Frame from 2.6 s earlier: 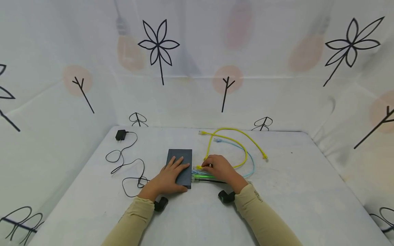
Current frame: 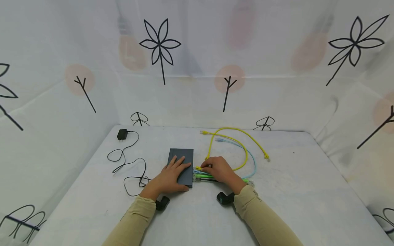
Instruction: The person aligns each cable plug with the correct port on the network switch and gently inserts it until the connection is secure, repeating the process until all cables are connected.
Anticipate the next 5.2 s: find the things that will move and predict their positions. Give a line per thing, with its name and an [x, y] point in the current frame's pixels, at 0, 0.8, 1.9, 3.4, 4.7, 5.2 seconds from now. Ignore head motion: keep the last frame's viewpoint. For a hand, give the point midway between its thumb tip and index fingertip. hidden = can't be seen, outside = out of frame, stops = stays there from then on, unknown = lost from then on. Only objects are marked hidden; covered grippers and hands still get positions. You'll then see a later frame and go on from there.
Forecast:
right hand: [206, 171] [204, 170] [204, 170] [219, 166] [255, 149] [267, 148]

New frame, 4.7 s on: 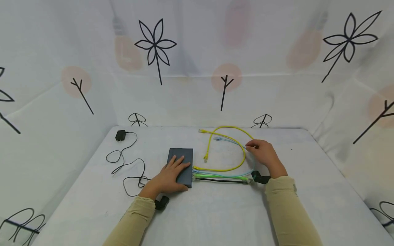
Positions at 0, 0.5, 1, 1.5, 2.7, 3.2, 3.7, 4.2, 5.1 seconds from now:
yellow ethernet cable: [230, 126] [230, 126] [230, 127] [230, 127] [230, 130] [230, 129] [234, 130] [246, 130] [253, 134]
right hand: [253, 147] [264, 145] [267, 148] [266, 151] [263, 157] [257, 157] [255, 155] [256, 152] [247, 149]

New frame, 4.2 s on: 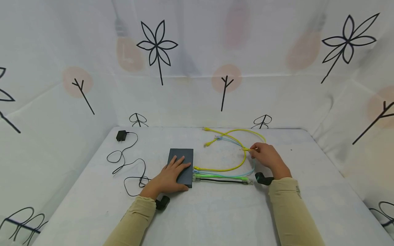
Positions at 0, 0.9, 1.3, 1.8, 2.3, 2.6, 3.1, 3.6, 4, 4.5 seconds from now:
yellow ethernet cable: [246, 131] [253, 134] [254, 136] [255, 137] [257, 139] [258, 141] [258, 144] [257, 148] [256, 149] [254, 151]
right hand: [256, 153] [248, 149] [243, 150] [236, 154] [229, 157] [227, 158] [223, 160] [218, 161] [215, 162] [211, 164]

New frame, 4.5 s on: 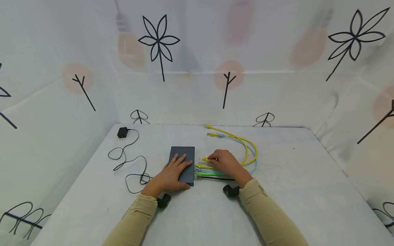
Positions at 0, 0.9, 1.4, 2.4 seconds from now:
right hand: [213, 162] [208, 165] [207, 165] [205, 164]

